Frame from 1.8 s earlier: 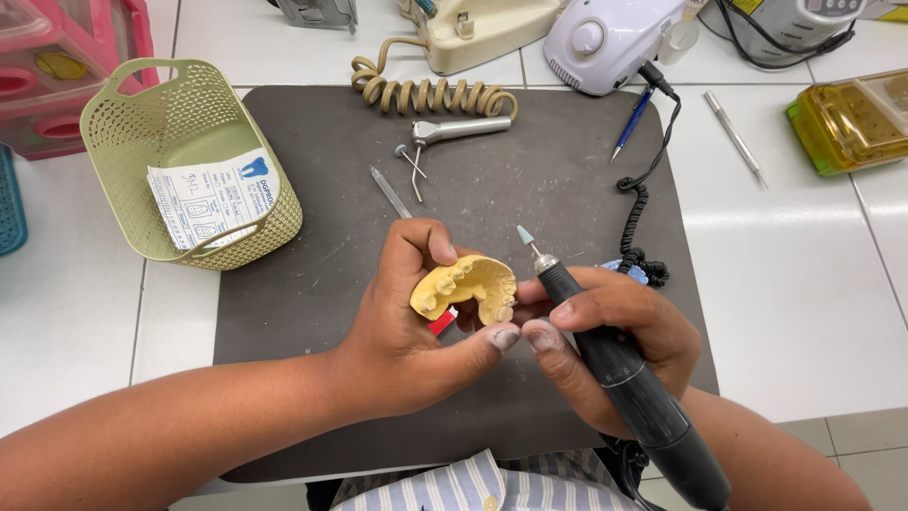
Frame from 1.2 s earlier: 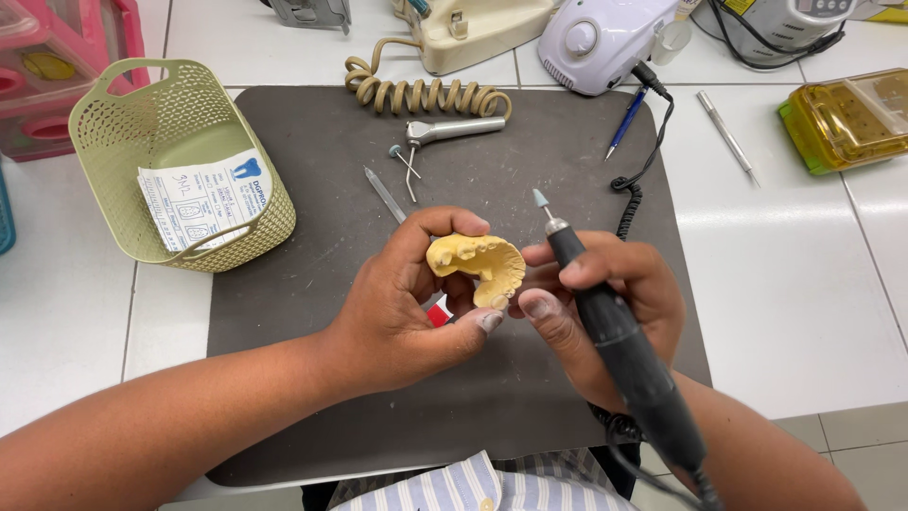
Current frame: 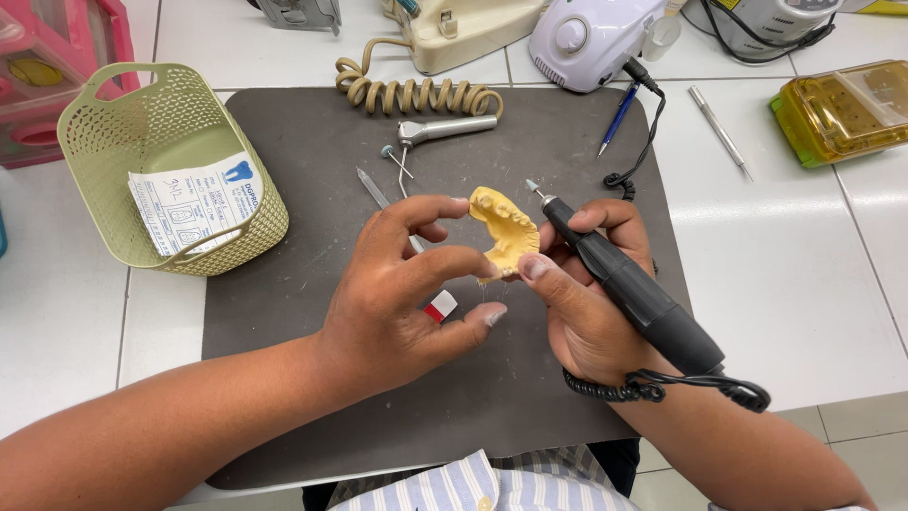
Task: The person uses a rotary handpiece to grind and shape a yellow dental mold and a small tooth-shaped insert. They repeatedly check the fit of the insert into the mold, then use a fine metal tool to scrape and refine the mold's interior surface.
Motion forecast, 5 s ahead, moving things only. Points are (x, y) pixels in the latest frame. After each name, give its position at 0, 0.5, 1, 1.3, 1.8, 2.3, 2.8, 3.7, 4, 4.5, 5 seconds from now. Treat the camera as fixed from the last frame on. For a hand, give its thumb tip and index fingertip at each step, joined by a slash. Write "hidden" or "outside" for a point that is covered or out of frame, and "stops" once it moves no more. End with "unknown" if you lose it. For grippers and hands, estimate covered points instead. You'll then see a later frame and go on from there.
yellow dental mold: (505, 230) (477, 219) (467, 225) (469, 223) (467, 217) (454, 218) stops
black rotary handpiece: (627, 284) (566, 257) (528, 266) (523, 268) (512, 267) (625, 262) (638, 218) (535, 283) (531, 287) stops
small tooth-shaped insert: hidden hidden hidden hidden hidden (470, 244) (463, 246) (484, 317) stops
left hand: (491, 313)/(480, 272) (463, 262)/(459, 239) (460, 263)/(456, 251) (458, 259)/(454, 242) (456, 259)/(453, 237) (469, 255)/(454, 225) (460, 264)/(442, 195) (473, 340)/(432, 283) (472, 341)/(430, 292) (471, 341)/(425, 296) (474, 344)/(422, 303)
right hand: (540, 268)/(579, 223) (498, 235)/(526, 204) (479, 249)/(506, 212) (475, 249)/(499, 214) (475, 246)/(495, 211) (561, 217)/(570, 190) (653, 211)/(656, 140) (480, 358)/(541, 292) (477, 365)/(535, 296) stops

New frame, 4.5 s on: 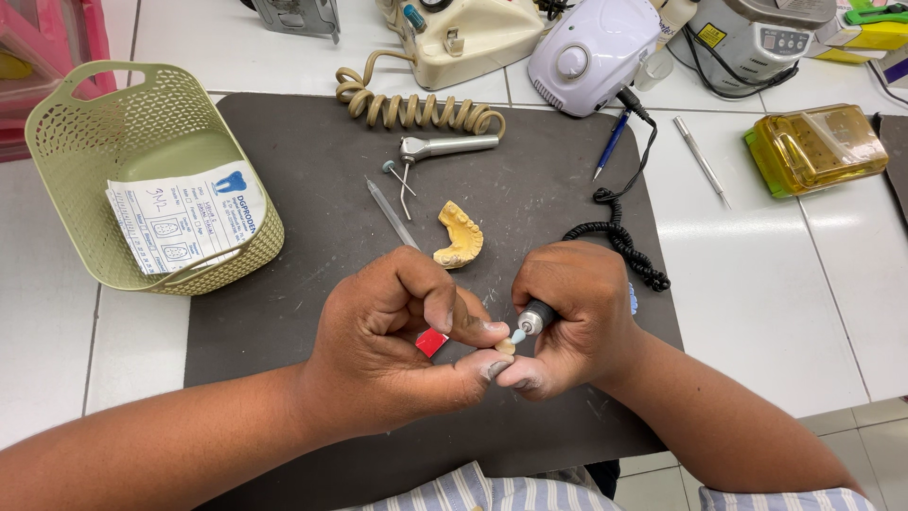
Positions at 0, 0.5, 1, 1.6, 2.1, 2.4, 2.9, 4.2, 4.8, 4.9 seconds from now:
black rotary handpiece: (542, 311) (544, 314) (543, 321) (542, 320) (542, 326) (542, 325) (541, 327) (576, 179) (532, 197) (531, 198)
small tooth-shaped insert: (505, 346) (507, 348) (506, 354) (510, 358) (509, 361) (511, 364) (511, 365) (456, 274) hidden hidden
left hand: (489, 367)/(444, 320) (493, 370)/(441, 328) (494, 374)/(446, 331) (492, 379)/(447, 336) (493, 377)/(435, 339) (493, 383)/(430, 341) (494, 383)/(435, 341) (455, 278)/(446, 255) (450, 224)/(454, 208) (447, 218)/(452, 203)
right hand: (498, 391)/(543, 318) (498, 394)/(544, 324) (500, 394)/(543, 326) (504, 399)/(541, 325) (500, 400)/(542, 327) (500, 406)/(542, 328) (501, 406)/(542, 328) (564, 186)/(566, 173) (526, 203)/(530, 184) (524, 205)/(528, 182)

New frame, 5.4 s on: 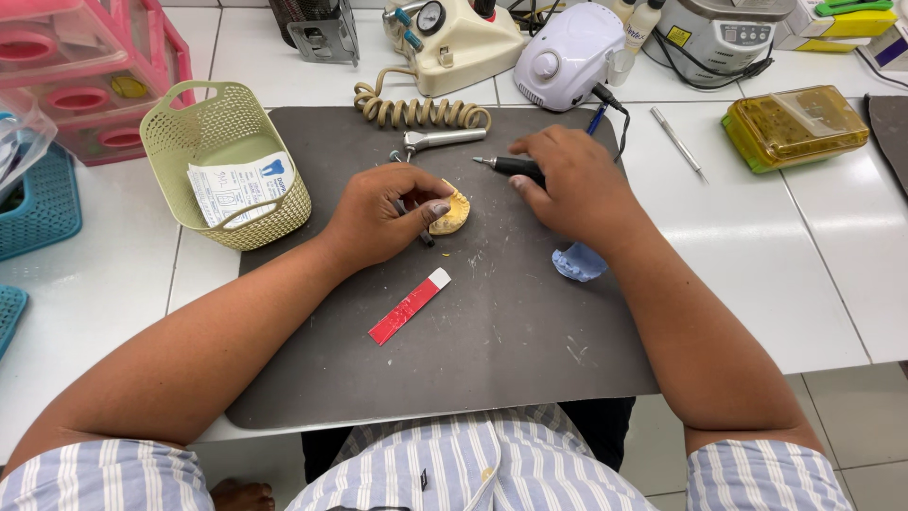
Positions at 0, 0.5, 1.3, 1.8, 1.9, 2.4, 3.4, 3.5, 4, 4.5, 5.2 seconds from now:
yellow dental mold: (451, 212) (451, 212) (454, 211) (447, 210) (448, 212) (461, 219) (467, 223) (468, 225) (469, 231) (464, 223) (457, 215)
black rotary handpiece: (528, 169) (546, 175) stops
left hand: (443, 209)/(446, 192) (450, 216)/(452, 207) (440, 248)/(454, 181) (448, 245)/(452, 185) (447, 246)/(454, 187) (456, 241)/(459, 195) (461, 253)/(460, 215) (456, 247)/(456, 217) (453, 238)/(460, 235) (466, 264)/(453, 222) (457, 240)/(451, 206)
right hand: (514, 184)/(513, 153) (463, 216)/(461, 199) (489, 184)/(482, 178) (460, 236)/(456, 217) (459, 239)/(455, 222) (461, 248)/(450, 210) (471, 254)/(494, 212) (471, 256)/(494, 216) (473, 256)/(503, 229) (476, 249)/(509, 226) (598, 155)/(574, 143)

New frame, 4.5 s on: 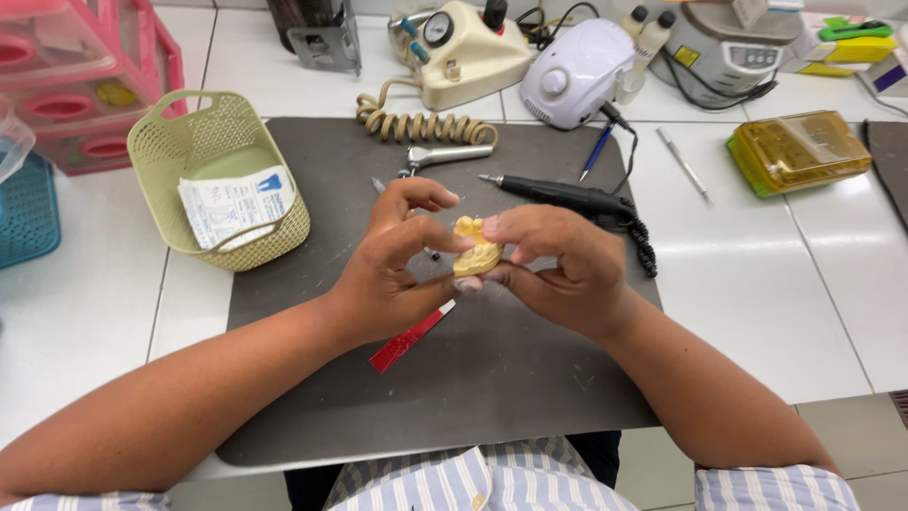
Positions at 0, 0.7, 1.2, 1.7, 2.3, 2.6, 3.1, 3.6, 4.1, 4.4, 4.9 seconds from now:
yellow dental mold: (475, 247) (466, 236) (466, 275) (473, 287) (470, 280) (476, 288) (486, 295) (473, 303) (466, 308) stops
small tooth-shaped insert: hidden hidden hidden (464, 294) (457, 286) (465, 293) (476, 296) (467, 307) (461, 310) stops
blue pen-like tool with metal tip: (594, 152) (601, 154) (648, 145) (586, 226) (684, 308) (643, 316) (629, 331) (599, 388) (591, 395) (588, 396) (583, 402)
left hand: (476, 289)/(464, 246) (466, 263)/(461, 227) (465, 307)/(466, 262) (469, 328)/(458, 287) (471, 321)/(453, 277) (478, 330)/(461, 283) (482, 333)/(471, 284) (478, 341)/(460, 293) (478, 342)/(454, 298) stops
right hand: (487, 273)/(523, 252) (606, 173)/(583, 160) (671, 137)/(698, 94) (597, 224)/(623, 142) (642, 283)/(640, 227) (619, 306)/(605, 262) (565, 312)/(583, 282) (520, 348)/(528, 324) (509, 348)/(513, 326) stops

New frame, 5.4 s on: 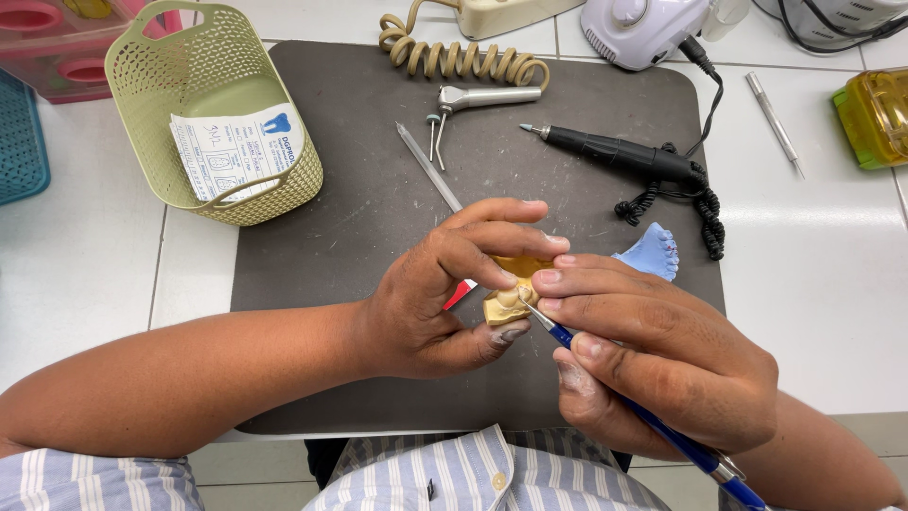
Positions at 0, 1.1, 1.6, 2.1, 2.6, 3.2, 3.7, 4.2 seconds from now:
right hand: (563, 347)/(577, 335) (563, 356)/(578, 344) (565, 353)/(579, 341) (560, 355)/(581, 353) (560, 357)/(578, 350) (559, 363)/(581, 353) (567, 353)/(583, 342) (560, 359)/(580, 357)

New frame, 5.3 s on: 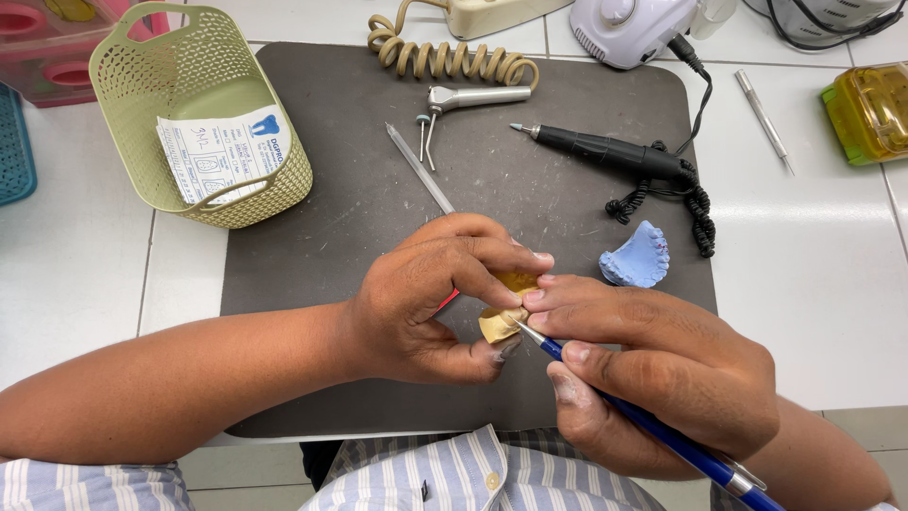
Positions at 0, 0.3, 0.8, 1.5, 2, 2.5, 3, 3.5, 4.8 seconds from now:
yellow dental mold: (506, 312) (507, 312) (508, 314) (508, 315) (507, 315) (505, 317) (481, 319) (477, 328) (474, 344)
small tooth-shaped insert: (514, 315) (514, 314) (515, 317) (515, 319) (513, 319) (512, 320) (495, 304) (491, 313) (489, 334)
blue pen-like tool with metal tip: (648, 423) (648, 421) (652, 425) (655, 430) (658, 425) (699, 426) (695, 389) (666, 410) (640, 437)
left hand: (510, 345)/(504, 303) (512, 340)/(504, 301) (515, 345)/(507, 306) (516, 345)/(507, 306) (512, 347)/(508, 308) (502, 351)/(505, 304) (458, 317)/(500, 310) (456, 317)/(486, 321) (453, 345)/(482, 337)
right hand: (557, 369)/(570, 354) (560, 361)/(574, 349) (559, 363)/(573, 356) (562, 370)/(578, 363) (559, 361)/(575, 358) (574, 378)/(590, 362) (587, 341)/(607, 332) (561, 363)/(582, 345) (550, 388)/(560, 377)

